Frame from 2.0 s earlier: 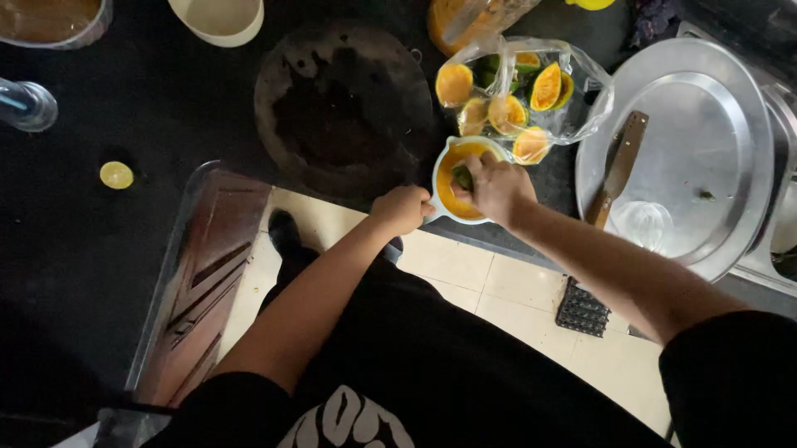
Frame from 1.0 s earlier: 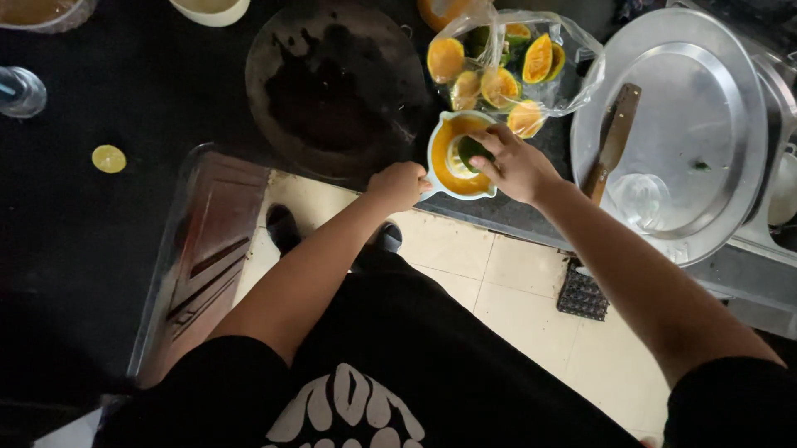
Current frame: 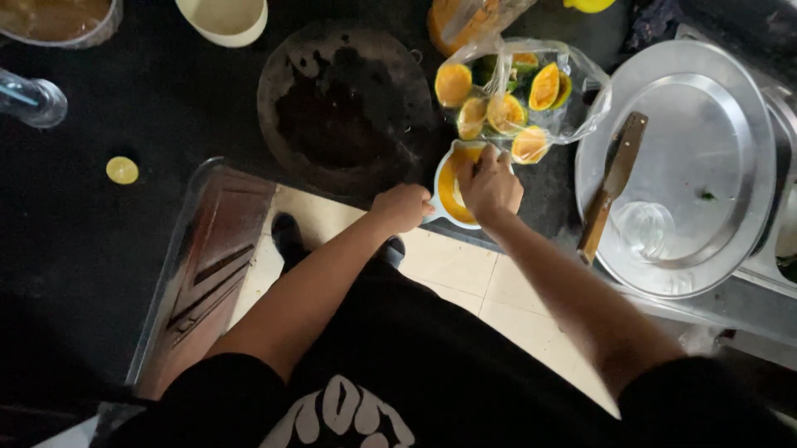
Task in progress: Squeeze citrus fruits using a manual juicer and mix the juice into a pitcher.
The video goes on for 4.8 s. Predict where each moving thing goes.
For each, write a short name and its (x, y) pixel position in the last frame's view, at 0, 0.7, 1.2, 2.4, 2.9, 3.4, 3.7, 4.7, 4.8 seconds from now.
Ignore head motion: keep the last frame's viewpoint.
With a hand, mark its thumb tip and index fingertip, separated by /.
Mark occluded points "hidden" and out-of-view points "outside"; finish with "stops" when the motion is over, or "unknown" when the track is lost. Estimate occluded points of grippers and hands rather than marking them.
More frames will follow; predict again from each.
pale green manual citrus juicer: (463, 185) (471, 176) (470, 178) (460, 178) (446, 181) (460, 141) (441, 60) outside outside
green-skinned orange half: (477, 169) (483, 175) (475, 173) (538, 85) (531, 82) stops
left hand: (429, 207)/(425, 212) (432, 199)/(426, 207) (434, 202)/(428, 205) (425, 197)/(420, 204) (409, 203)/(402, 206) (403, 173)/(403, 180) (386, 96)/(373, 123) outside outside
right hand: (467, 162)/(484, 164) (477, 185)/(502, 166) (459, 184)/(484, 164) (565, 56)/(553, 64) (544, 117)/(541, 99) (593, 8)/outside outside outside outside

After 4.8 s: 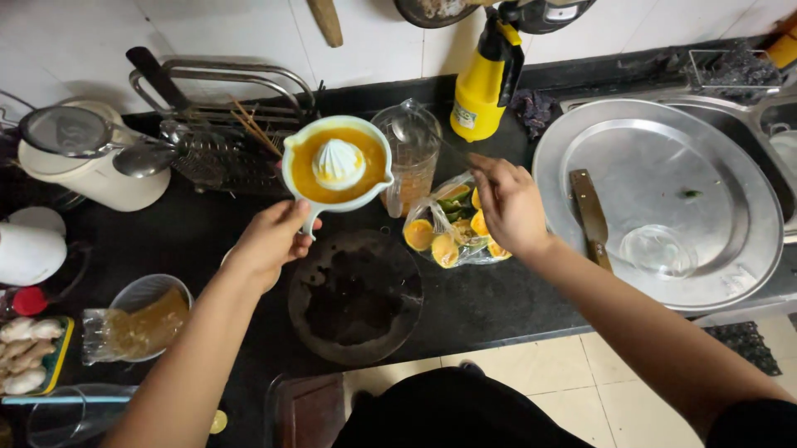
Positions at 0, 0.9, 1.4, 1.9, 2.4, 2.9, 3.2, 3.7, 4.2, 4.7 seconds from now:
pale green manual citrus juicer: (336, 164) (356, 115) (360, 115) (359, 110) (378, 108) (399, 103) (408, 101) (418, 105) (420, 115) (406, 109)
long-handled metal straining spoon: (438, 143) (457, 153) (453, 156) (450, 160) (448, 162) (449, 164) (448, 163) (446, 161) stops
left hand: (305, 201)/(309, 209) (328, 143)/(331, 154) (333, 143)/(335, 151) (335, 140)/(333, 145) (352, 143)/(341, 146) (369, 144)/(352, 143) (375, 142)/(357, 142) (382, 142)/(364, 141) (382, 149)/(364, 150) (372, 146)/(354, 148)
right hand: (474, 174)/(470, 165) (515, 145)/(508, 144) (506, 149)/(497, 147) (503, 155)/(496, 151) (500, 160)/(492, 156) (497, 163)/(492, 158) (499, 163)/(492, 158) (498, 161)/(492, 158) (493, 160)/(488, 155) (492, 155)/(486, 149)

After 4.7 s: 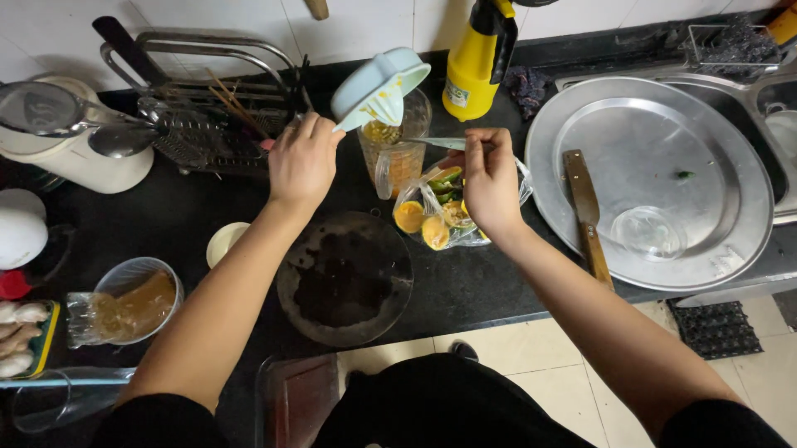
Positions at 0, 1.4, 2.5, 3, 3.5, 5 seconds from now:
pale green manual citrus juicer: (380, 90) (310, 84) (472, 287) (470, 278) stops
clear plastic bag of citrus peels: (441, 205) (441, 205) (441, 205) (441, 205) (487, 183) (591, 176)
long-handled metal straining spoon: (425, 139) (416, 135) (416, 130) (455, 117) (492, 197) (734, 211)
left hand: (348, 130)/(328, 132) (304, 131)/(315, 142) (441, 304)/(439, 318) (427, 219)/(406, 198) (432, 200)/(426, 190) (484, 169)/(469, 180)
right hand: (474, 139)/(469, 132) (477, 126)/(468, 123) (475, 126)/(471, 120) (542, 136)/(528, 125) (507, 253)/(494, 231) (700, 278)/(685, 268)

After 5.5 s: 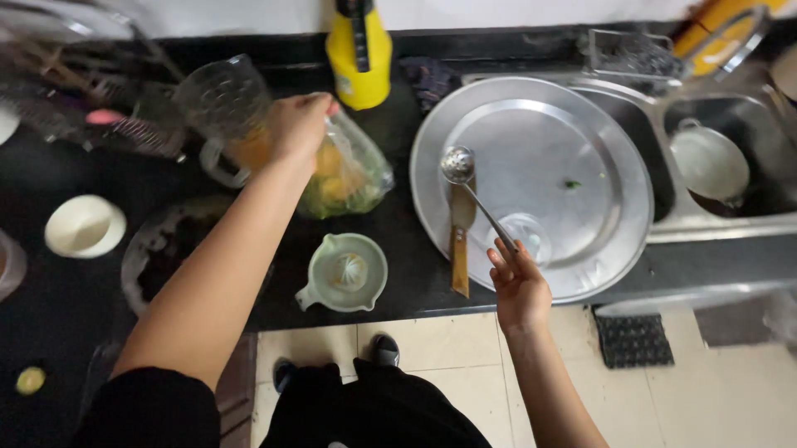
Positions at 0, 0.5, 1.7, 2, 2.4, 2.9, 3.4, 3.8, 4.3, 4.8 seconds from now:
clear plastic bag of citrus peels: (339, 169) (253, 266) outside outside outside outside outside (489, 284) (418, 196) (389, 165)
long-handled metal straining spoon: (481, 207) (456, 198) hidden hidden hidden hidden (374, 250) stops
curved chrome faucet: hidden hidden hidden hidden hidden hidden hidden (659, 89) (659, 89) (633, 51)
left hand: (331, 100)/(336, 108) (156, 232)/(183, 212) outside outside outside outside outside (554, 371)/(550, 336) (482, 204)/(476, 208) (581, 97)/(565, 103)
right hand: (523, 254)/(518, 243) (476, 229)/(478, 219) outside outside outside outside outside (719, 387)/(725, 385) (696, 290)/(696, 284) (614, 165)/(604, 171)

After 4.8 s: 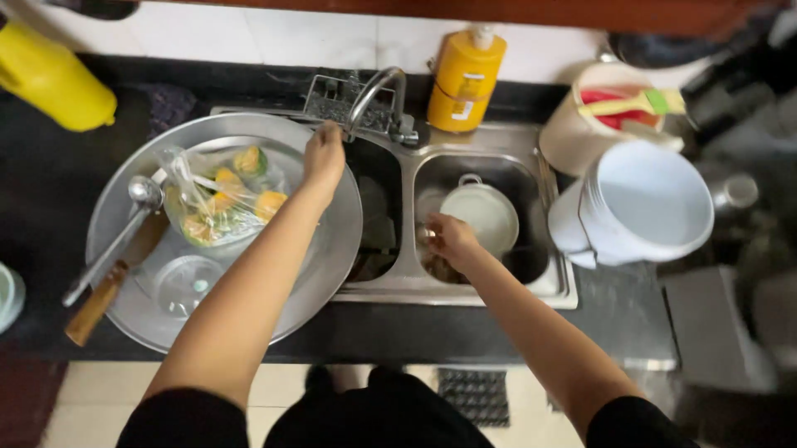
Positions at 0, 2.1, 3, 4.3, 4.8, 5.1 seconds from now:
curved chrome faucet: (380, 82) (460, 79) (460, 79) hidden hidden hidden
left hand: (335, 123)/(341, 130) (451, 170)/(443, 181) (452, 176)/(455, 176) (740, 416)/(739, 401) outside outside
right hand: (433, 212)/(430, 218) (435, 106)/(431, 119) (441, 111)/(436, 115) outside outside outside

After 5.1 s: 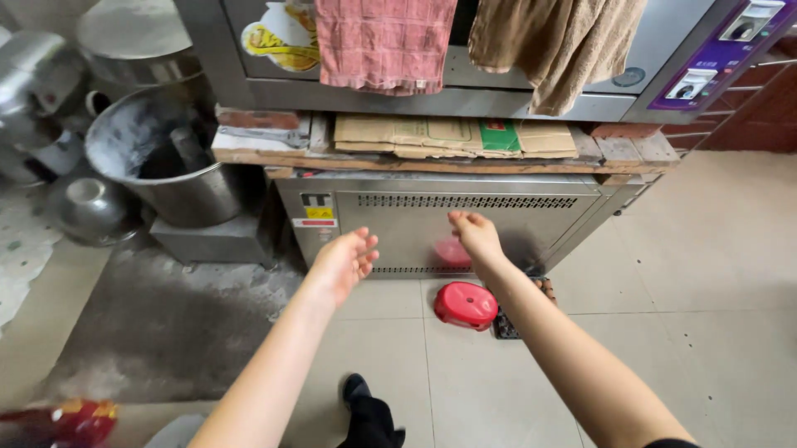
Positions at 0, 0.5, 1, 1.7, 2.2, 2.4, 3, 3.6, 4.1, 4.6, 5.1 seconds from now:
pink hand towel: (382, 45) (382, 45) (352, 56) (331, 28) (332, 29) (336, 28) (334, 12) (320, 45) (320, 45) hidden hidden
left hand: (362, 241)/(360, 230) (365, 147)/(369, 140) (345, 64)/(353, 56) (324, 18)/outside (358, 34)/outside (352, 22)/outside outside/(325, 11) (307, 73)/(280, 34) (175, 289)/(129, 286) outside outside
right hand: (450, 213)/(449, 213) (444, 106)/(440, 107) (393, 100)/(384, 112) (369, 73)/(360, 77) (362, 62)/(354, 63) (347, 49)/(339, 50) (337, 33)/(335, 31) (346, 56)/(364, 32) (246, 234)/(222, 227) (220, 350)/(218, 350) outside

